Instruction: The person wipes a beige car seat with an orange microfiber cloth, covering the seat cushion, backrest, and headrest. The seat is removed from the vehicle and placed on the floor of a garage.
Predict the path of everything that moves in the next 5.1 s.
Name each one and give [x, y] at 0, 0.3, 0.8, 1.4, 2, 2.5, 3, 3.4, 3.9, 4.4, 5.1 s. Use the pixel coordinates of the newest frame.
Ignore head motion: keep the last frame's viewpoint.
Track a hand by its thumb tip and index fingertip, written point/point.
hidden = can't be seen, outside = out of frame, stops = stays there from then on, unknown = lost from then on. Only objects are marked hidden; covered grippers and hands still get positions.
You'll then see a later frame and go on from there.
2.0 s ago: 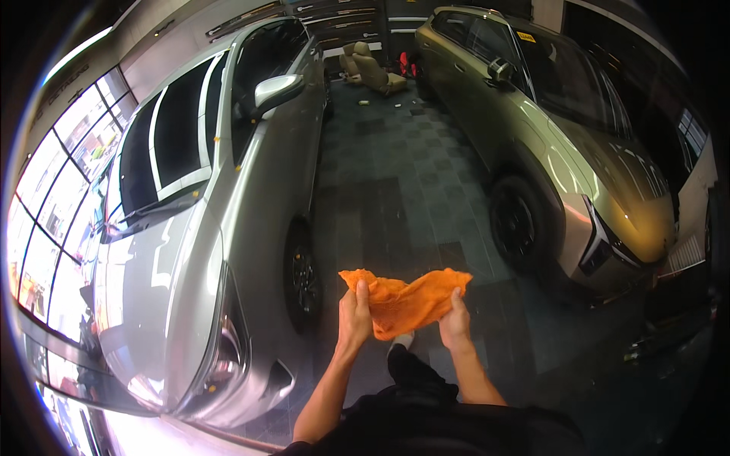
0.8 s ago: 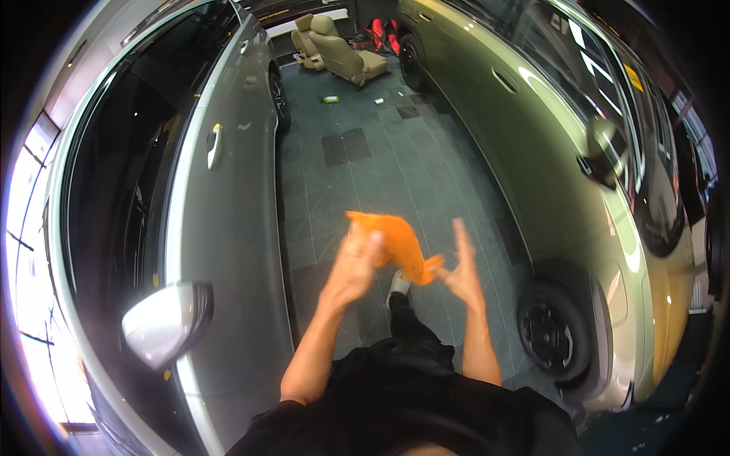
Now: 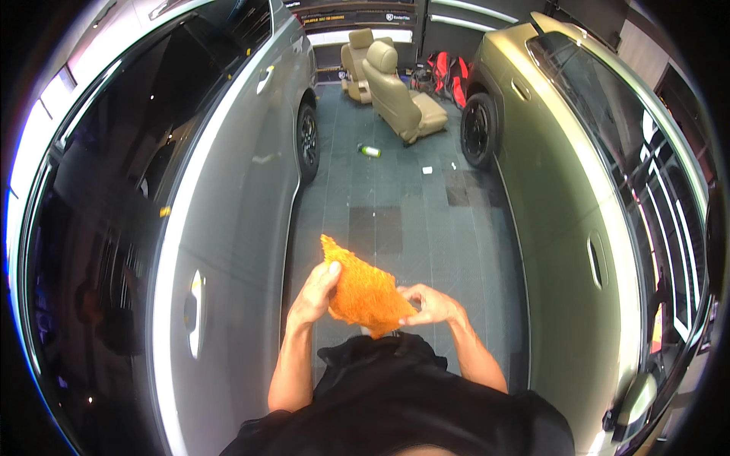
orange microfiber cloth: [366, 291] [362, 191] [378, 111] [354, 57] [379, 56] [390, 45] [383, 55] [406, 69] [383, 59] [408, 93] [390, 112]
left hand: [334, 262]/[350, 276] [335, 154]/[341, 160] [394, 124]/[389, 108] [352, 74]/[347, 68] [347, 66]/[365, 66] [394, 35]/[393, 39] [371, 57]/[373, 64] [382, 62]/[377, 67] [379, 62]/[369, 68] stops
right hand: [395, 322]/[403, 310] [399, 211]/[408, 206] [382, 101]/[370, 109] [359, 56]/[348, 57] [392, 40]/[387, 42] [398, 43]/[395, 50] [375, 58]/[378, 51] [397, 62]/[394, 70] [378, 51]/[376, 60] [406, 87]/[404, 97] [385, 111]/[383, 108]

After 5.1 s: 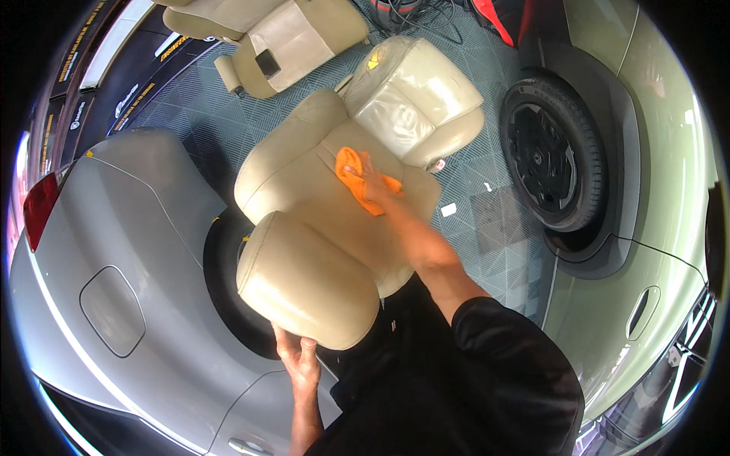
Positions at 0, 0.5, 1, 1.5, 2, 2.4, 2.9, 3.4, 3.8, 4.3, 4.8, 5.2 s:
orange microfiber cloth: [362, 180] [415, 201] [412, 209] [417, 196] [393, 211] [410, 174] [390, 264] [314, 335] [286, 247] [258, 186] [308, 257] [297, 242]
left hand: [311, 339]/[278, 302] [307, 349]/[283, 323] [303, 359]/[300, 345] [300, 359]/[298, 346] [306, 370]/[299, 358] [305, 361]/[294, 349] [307, 354]/[290, 325] [307, 338]/[301, 311] [262, 253]/[255, 221] [267, 158]/[258, 135] [311, 242]/[284, 228] [302, 232]/[274, 224]
right hand: [351, 187]/[339, 169] [398, 193]/[403, 179] [394, 205]/[400, 190] [398, 192]/[402, 180] [374, 219]/[363, 205] [410, 176]/[400, 166] [382, 275]/[384, 246] [294, 318]/[292, 289] [315, 360]/[316, 332] [281, 307]/[284, 275] [282, 315]/[286, 280] [272, 306]/[262, 282]

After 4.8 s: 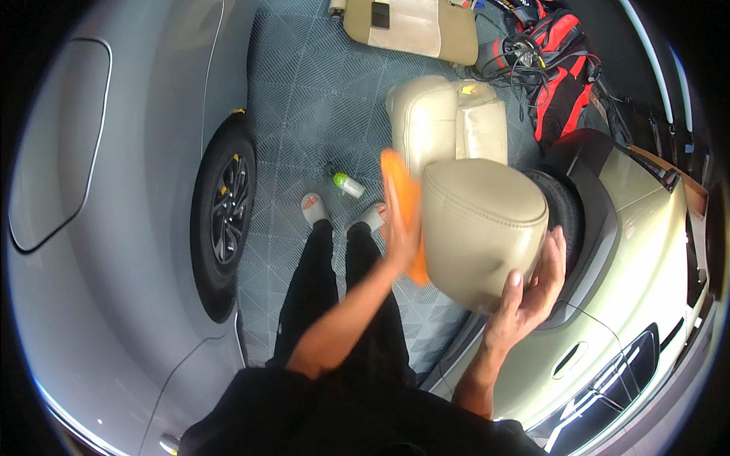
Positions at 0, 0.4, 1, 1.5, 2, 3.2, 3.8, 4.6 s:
orange microfiber cloth: [403, 214] [399, 192] [459, 296] [418, 204] [480, 227] [370, 150] [399, 125] [384, 98]
left hand: [423, 202]/[387, 170] [421, 187]/[383, 158] [512, 310]/[512, 266] [450, 183]/[431, 139] [541, 198]/[542, 138] [358, 122]/[365, 118] [419, 134]/[399, 96] [402, 100]/[389, 113]
right hand: [515, 267]/[555, 238] [508, 254]/[548, 229] [586, 283]/[574, 220] [571, 279]/[581, 222] [560, 273]/[571, 230] [470, 318]/[522, 289] [467, 315]/[511, 294] [526, 379]/[523, 375]

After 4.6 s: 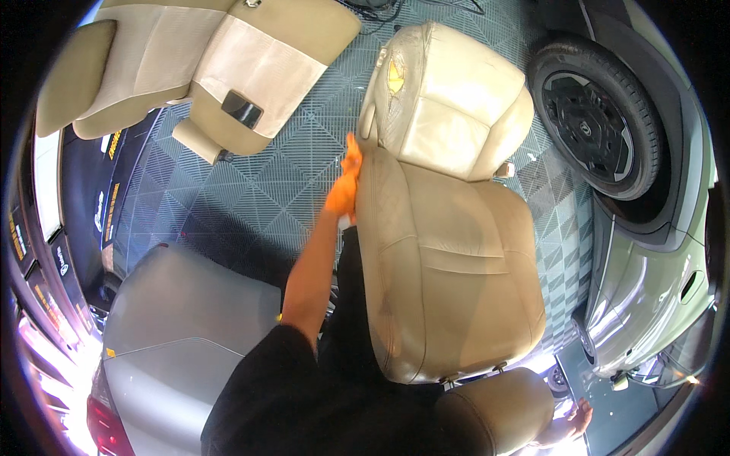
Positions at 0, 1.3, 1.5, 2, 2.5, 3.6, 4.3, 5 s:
orange microfiber cloth: [346, 180] [428, 240] [476, 264] [387, 312] [413, 372] outside outside outside
left hand: [360, 166]/[366, 180] [460, 276]/[455, 236] [494, 297]/[491, 261] [404, 326]/[396, 285] [409, 377]/[421, 349] outside [377, 447]/[410, 409] outside/[457, 405]
right hand: [574, 433]/[590, 411] [562, 423]/[573, 406] [564, 420]/[575, 404] [567, 398]/[578, 389] [566, 380]/[578, 373] outside outside outside

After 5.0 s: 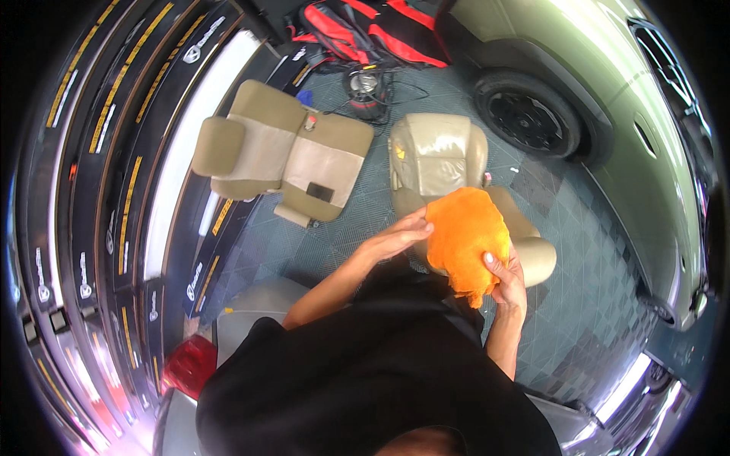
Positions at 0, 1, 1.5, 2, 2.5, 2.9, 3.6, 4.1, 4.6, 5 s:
orange microfiber cloth: [468, 242] [434, 229] [402, 208] [350, 162] [332, 140] [332, 145] hidden hidden [335, 143] [300, 106]
left hand: [435, 227]/[444, 212] [441, 277]/[446, 234] [275, 222]/[270, 214] [210, 154]/[189, 153] [224, 148]/[201, 140] [197, 162]/[196, 151] [206, 183]/[201, 165] [207, 182]/[201, 166] [197, 173]/[192, 160] [189, 191]/[188, 173]
right hand: [487, 255]/[487, 225] [460, 203]/[430, 204] [417, 181]/[392, 189] [353, 148]/[349, 150] [331, 139]/[328, 130] [336, 159]/[322, 154] [332, 153]/[319, 148] [334, 153]/[322, 150] [336, 156]/[324, 152] [304, 100]/[302, 91]

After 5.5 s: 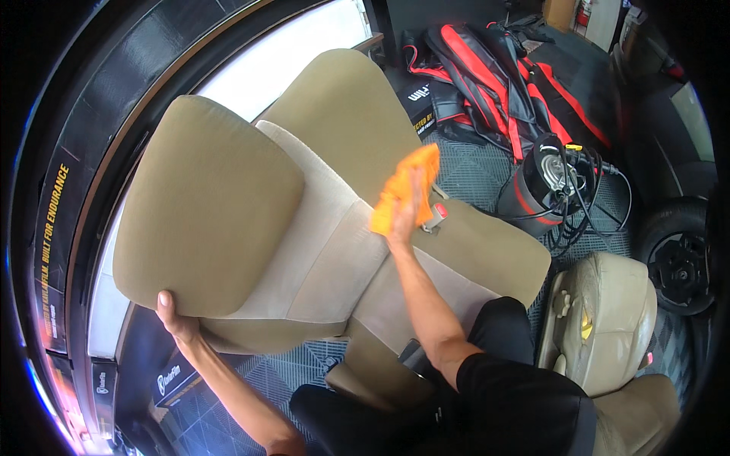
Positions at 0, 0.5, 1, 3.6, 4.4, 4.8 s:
orange microfiber cloth: [406, 192] [399, 175] [384, 274] [475, 204] [469, 274] [536, 291]
left hand: [161, 292]/[163, 258] [150, 302]/[155, 267] [159, 287]/[164, 255] unknown
right hand: [397, 193]/[413, 169] [383, 186]/[404, 159] [383, 268]/[401, 257] [458, 208]/[462, 193] [481, 297]/[479, 282] [546, 282]/[552, 283]

